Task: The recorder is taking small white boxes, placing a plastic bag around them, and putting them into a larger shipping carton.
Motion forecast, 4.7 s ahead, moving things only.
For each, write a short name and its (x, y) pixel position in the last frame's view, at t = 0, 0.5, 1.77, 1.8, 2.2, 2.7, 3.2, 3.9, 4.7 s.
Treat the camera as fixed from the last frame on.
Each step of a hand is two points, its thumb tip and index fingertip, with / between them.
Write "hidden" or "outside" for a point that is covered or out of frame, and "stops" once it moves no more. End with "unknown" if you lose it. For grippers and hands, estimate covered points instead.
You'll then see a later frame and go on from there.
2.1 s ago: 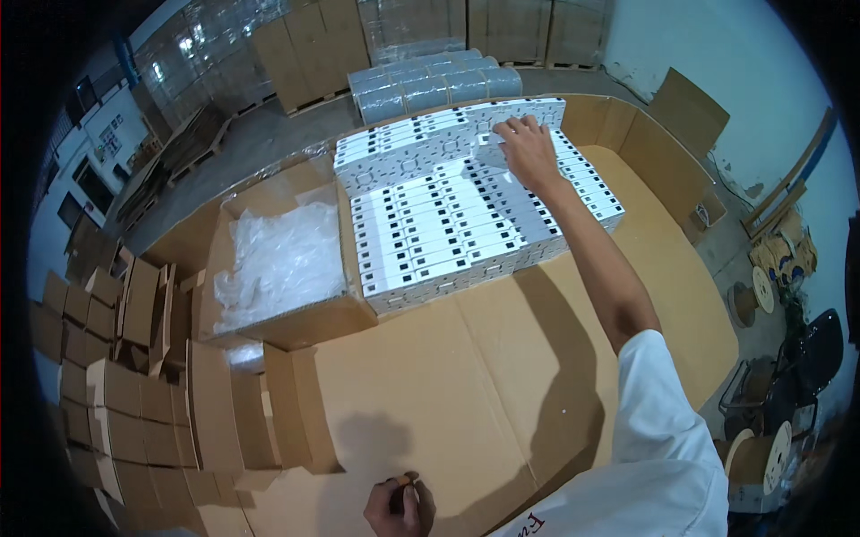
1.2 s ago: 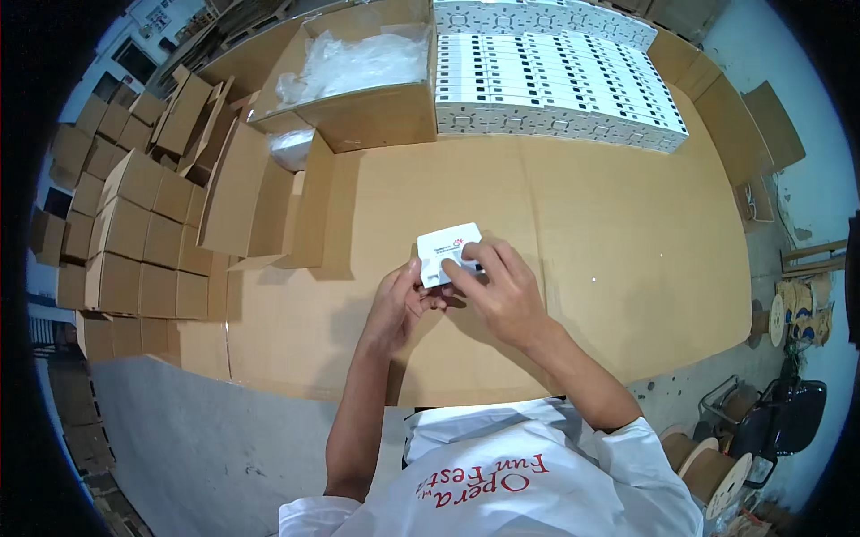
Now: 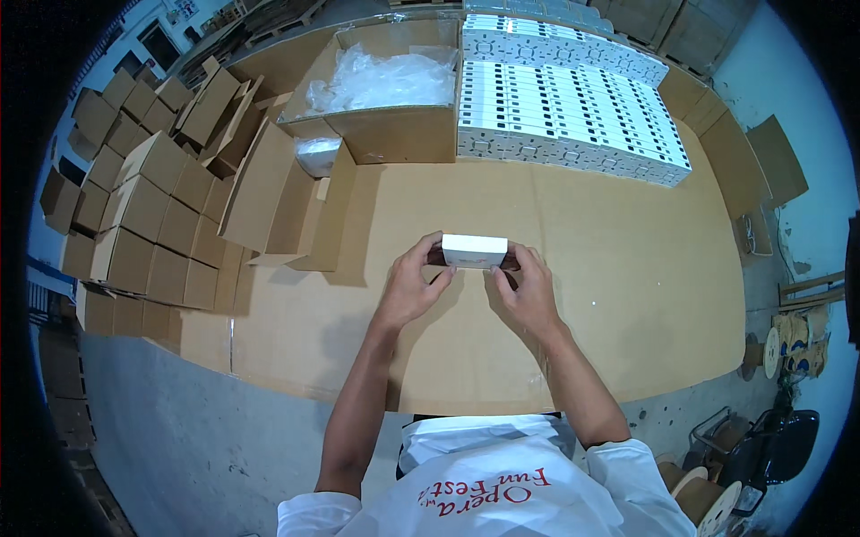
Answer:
clear plastic bag: hidden hidden (403, 5) (404, 9) (410, 168) (484, 325) (500, 342) (473, 336) (462, 358)
left hand: (449, 269)/(445, 240) (388, 173)/(388, 149) (388, 29)/(380, 28) (388, 32)/(379, 32) (376, 211)/(372, 187) (454, 341)/(454, 333) (486, 368)/(466, 322) (453, 352)/(437, 323) (455, 345)/(453, 312)
right hand: (497, 270)/(500, 248) (486, 270)/(503, 225) (512, 254)/(524, 213) (511, 257)/(524, 216) (526, 265)/(542, 221) (521, 351)/(517, 336) (524, 333)/(525, 317) (516, 324)/(519, 318) (495, 341)/(493, 330)

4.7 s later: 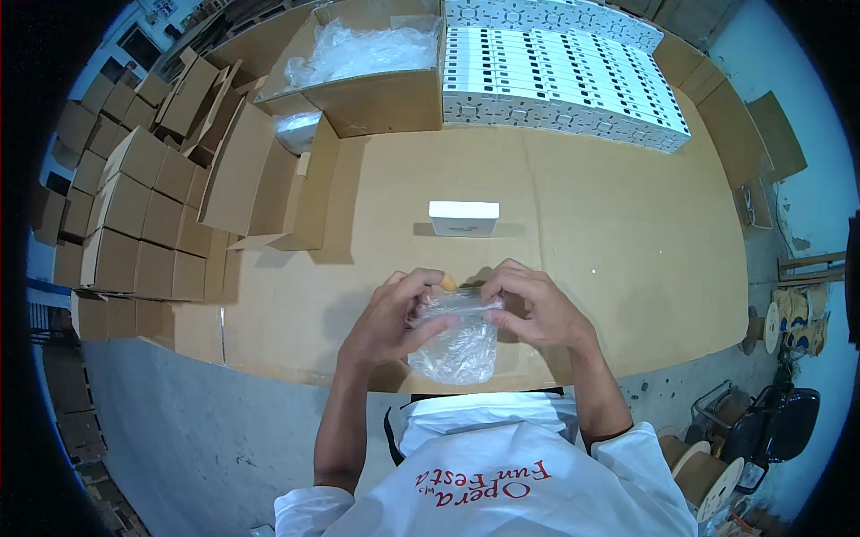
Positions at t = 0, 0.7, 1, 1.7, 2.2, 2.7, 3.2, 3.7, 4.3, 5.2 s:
small white box with logo: (464, 219) (464, 219) (464, 219) (473, 204) (461, 266) (458, 274) (444, 281) (442, 279) (444, 296) (447, 267)
clear plastic bag: (454, 336) (437, 312) (441, 305) (436, 303) (433, 314) (437, 320) (433, 315) (432, 303) (436, 292) (441, 263)
left hand: (446, 321)/(442, 285) (443, 337)/(415, 281) (437, 329)/(425, 294) (431, 325)/(420, 293) (431, 324)/(419, 295) (429, 324)/(418, 300) (423, 311)/(414, 291) (418, 296)/(411, 277) (408, 292)/(414, 278) (431, 281)/(417, 249)
right hand: (488, 316)/(486, 304) (476, 314)/(476, 306) (488, 264)/(483, 239) (500, 225)/(509, 209) (487, 263)/(492, 247) (481, 267)/(485, 252) (466, 272)/(472, 260) (460, 297)/(469, 269) (474, 273)/(466, 263) (465, 280)/(465, 245)

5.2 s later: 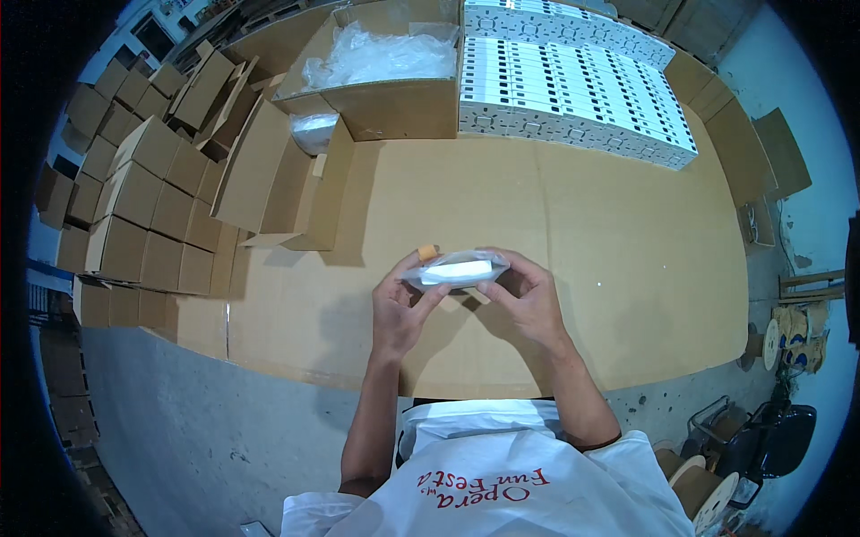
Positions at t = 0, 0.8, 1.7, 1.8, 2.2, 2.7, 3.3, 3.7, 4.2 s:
small white box with logo: (457, 274) (460, 299) (455, 275) (457, 275) (462, 280) (368, 167) (314, 137) (317, 149) (317, 148)
clear plastic bag: (456, 270) (460, 299) (453, 276) (456, 277) (458, 282) (366, 165) (311, 136) (314, 148) (315, 145)
left hand: (445, 287)/(432, 255) (439, 318)/(442, 305) (403, 262)/(417, 247) (415, 274)/(427, 258) (434, 296)/(432, 273) (380, 317)/(360, 284) (361, 314)/(353, 295) (356, 307)/(348, 289) (355, 304)/(347, 285)
right hand: (479, 288)/(480, 253) (487, 311)/(480, 299) (467, 283)/(464, 264) (468, 283)/(467, 264) (471, 287)/(468, 271) (351, 183)/(353, 166) (278, 130)/(281, 117) (283, 143)/(286, 131) (286, 144)/(278, 132)

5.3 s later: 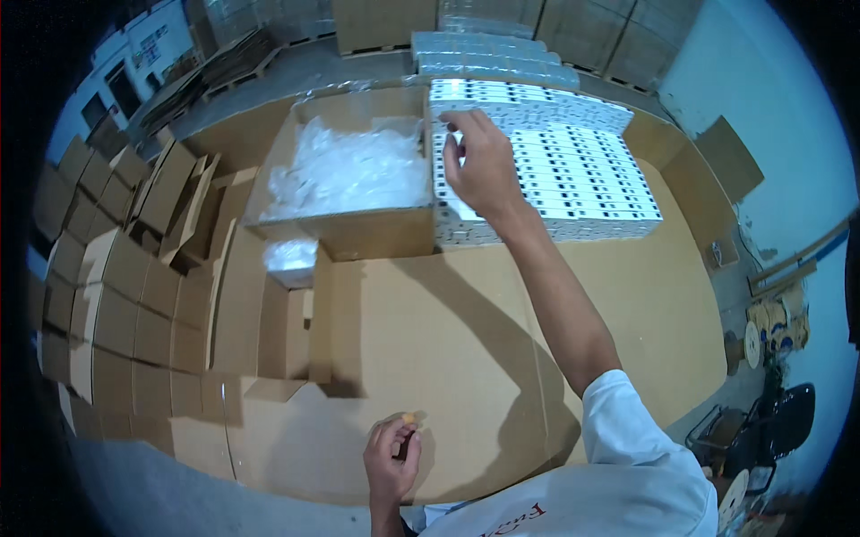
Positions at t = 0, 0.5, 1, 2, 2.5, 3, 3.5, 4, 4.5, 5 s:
small white box with logo: hidden (524, 94) (508, 114) (467, 407) (471, 394) (475, 387) stops
clear plastic bag: hidden hidden hidden hidden hidden hidden hidden (335, 131) (339, 187) (491, 460)
left hand: (418, 435)/(409, 422) (442, 422)/(439, 412) (434, 426)/(432, 416) (437, 417)/(453, 407) (454, 421)/(448, 395) (428, 415)/(415, 388) (325, 156)/(312, 143) (333, 133)/(326, 130) (307, 177)/(301, 150) (461, 469)/(454, 451)
right hand: (449, 143)/(444, 123) (536, 109)/(534, 89) (526, 118)/(522, 102) (493, 438)/(490, 431) (500, 413)/(510, 406) (490, 425)/(503, 398) (495, 399)/(510, 358) (498, 387)/(515, 346) (537, 427)/(557, 378) (525, 489)/(539, 446)

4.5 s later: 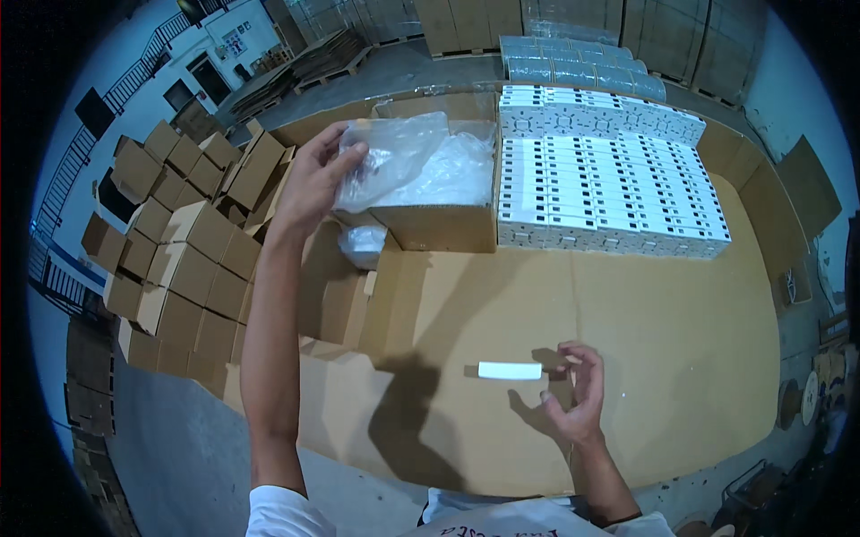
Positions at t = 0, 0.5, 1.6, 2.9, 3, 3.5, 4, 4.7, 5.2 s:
small white box with logo: (509, 371) (509, 371) (509, 371) (509, 371) (509, 371) (509, 371) (509, 371) (509, 371) (514, 354)
clear plastic bag: (390, 157) (489, 414) (495, 426) (484, 466) (488, 468) (481, 464) (472, 440) (467, 425) (471, 424)
left hand: (363, 148)/(363, 130) (458, 412)/(458, 394) (464, 436)/(456, 424) (481, 442)/(483, 425) (482, 440)/(480, 428) (457, 436)/(457, 435) (470, 455)/(460, 408) (466, 444)/(463, 420) (468, 446)/(465, 419)
right hand: (540, 393)/(569, 348) (511, 450)/(534, 409) (530, 437)/(540, 426) (512, 463)/(510, 456) (517, 462)/(517, 456) (509, 455)/(508, 448) (495, 447)/(495, 438) (518, 395)/(511, 379) (526, 384)/(527, 372)

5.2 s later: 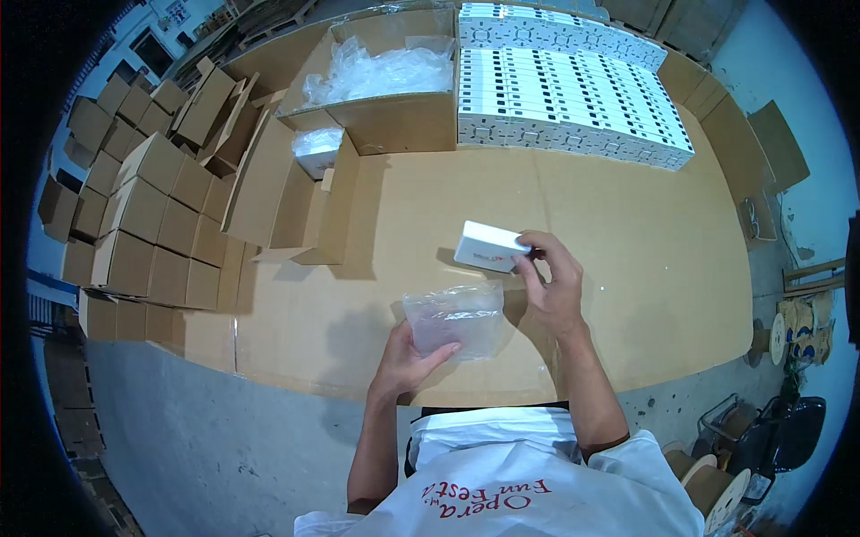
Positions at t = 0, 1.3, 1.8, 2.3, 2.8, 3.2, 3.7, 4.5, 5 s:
small white box with logo: (492, 247) (476, 291) (465, 302) (446, 291) (464, 303) (473, 278) (480, 299) (473, 276) (478, 278)
clear plastic bag: (456, 321) (457, 332) (461, 323) (452, 304) (473, 297) (483, 278) (486, 300) (477, 268) (481, 274)
left hand: (456, 349)/(448, 316) (456, 349)/(446, 315) (453, 334)/(444, 312) (437, 303)/(432, 286) (446, 287)/(451, 275) (455, 288)/(457, 272) (464, 334)/(470, 322) (442, 255)/(450, 264) (462, 291)/(458, 264)
right hand: (516, 262)/(517, 244) (514, 285)/(522, 275) (505, 290)/(514, 287) (483, 309)/(481, 288) (500, 289)/(493, 280) (515, 285)/(509, 271) (512, 326)/(497, 317) (500, 280)/(496, 257) (499, 284)/(498, 261)

